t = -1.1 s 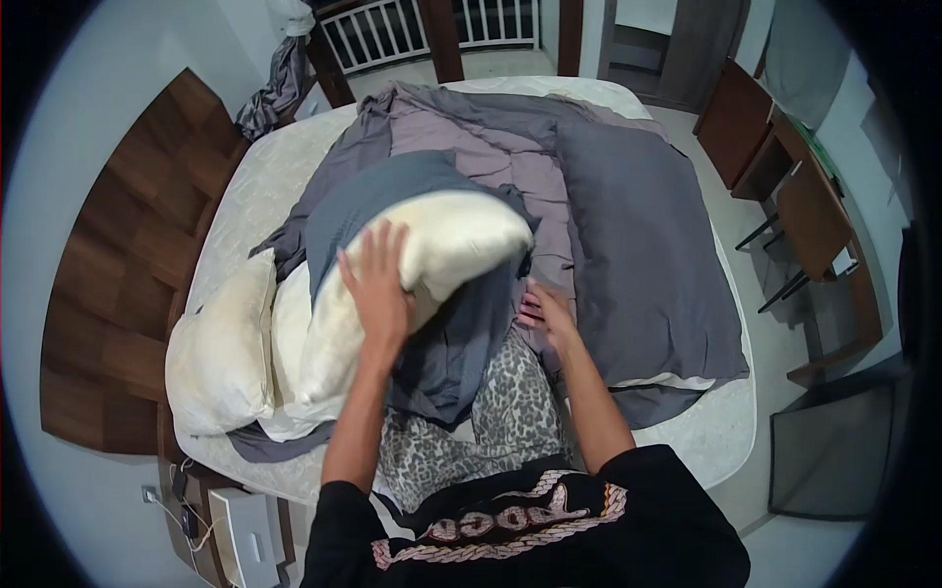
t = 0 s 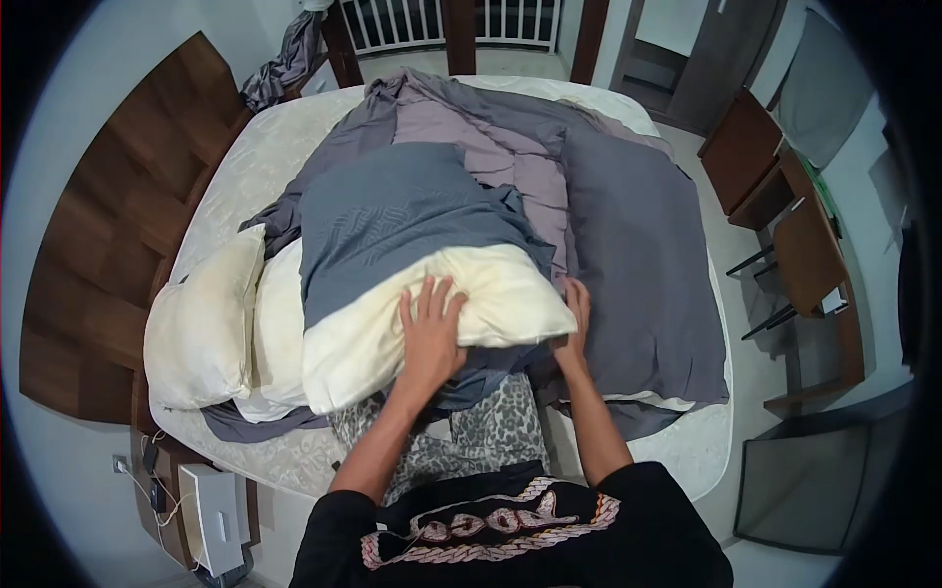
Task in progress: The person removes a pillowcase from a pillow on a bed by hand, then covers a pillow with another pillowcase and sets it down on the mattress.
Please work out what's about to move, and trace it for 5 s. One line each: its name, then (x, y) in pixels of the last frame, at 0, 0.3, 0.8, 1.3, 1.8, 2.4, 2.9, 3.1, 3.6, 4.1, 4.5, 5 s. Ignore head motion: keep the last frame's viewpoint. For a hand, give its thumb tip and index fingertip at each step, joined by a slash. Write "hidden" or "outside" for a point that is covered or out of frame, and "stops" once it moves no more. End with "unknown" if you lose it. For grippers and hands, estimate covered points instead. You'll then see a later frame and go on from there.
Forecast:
cream pillow: (427, 301) (431, 322) (395, 320) (400, 328) (368, 363) (368, 363) (368, 363) (368, 363) (368, 363) (368, 363) (431, 374) (459, 426)
blue-gray patterned pillowcase: (405, 218) (411, 226) (411, 224) (408, 224) (397, 249) (369, 257) (359, 258) (386, 273) (397, 277) (398, 279) (399, 279) (408, 274)
left hand: (458, 344)/(461, 296) (501, 366)/(515, 304) (473, 312)/(483, 270) (476, 315)/(486, 272) (502, 409)/(501, 379) (358, 436)/(343, 416) (281, 398)/(289, 402) (309, 362)/(313, 375) (345, 365)/(334, 360) (374, 346)/(369, 343) (390, 352)/(384, 363) (417, 420)/(408, 431)
right hand: (557, 298)/(570, 283) (558, 296)/(564, 286) (582, 315)/(577, 313) (533, 339)/(534, 322) (564, 340)/(556, 330) (538, 293)/(542, 294) (524, 296)/(527, 299) (505, 297)/(513, 295) (519, 311)/(515, 300) (521, 299)/(519, 282) (535, 324)/(537, 324) (524, 385)/(530, 385)

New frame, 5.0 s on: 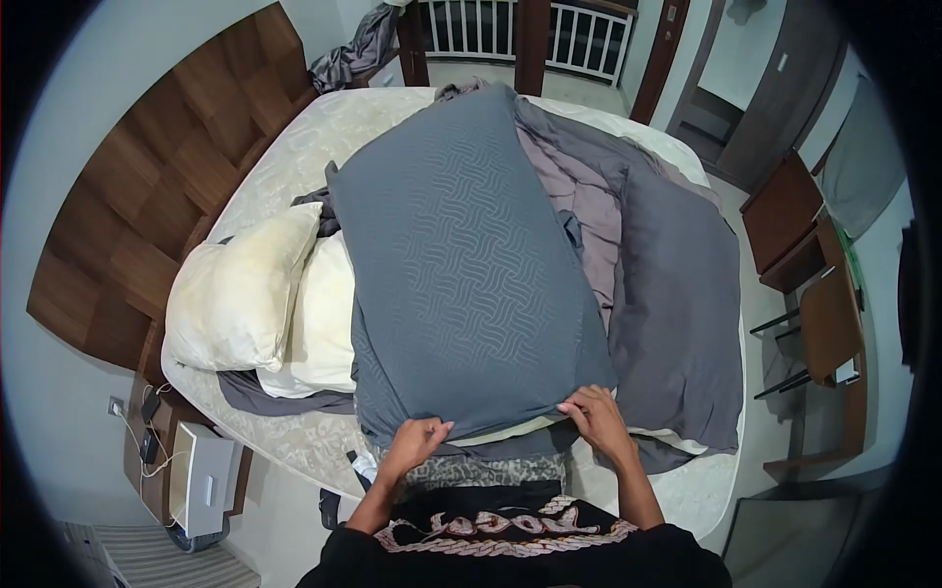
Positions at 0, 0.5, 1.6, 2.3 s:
cream pillow: (508, 432) (564, 419) hidden hidden
blue-gray patterned pillowcase: (471, 279) (468, 298) (649, 279) (679, 311)
left hand: (452, 423)/(438, 433) (459, 433)/(442, 437) (563, 319)/(546, 282) (566, 382)/(561, 359)
right hand: (564, 404)/(569, 405) (595, 378)/(600, 375) (756, 322)/(779, 309) (722, 376)/(752, 375)

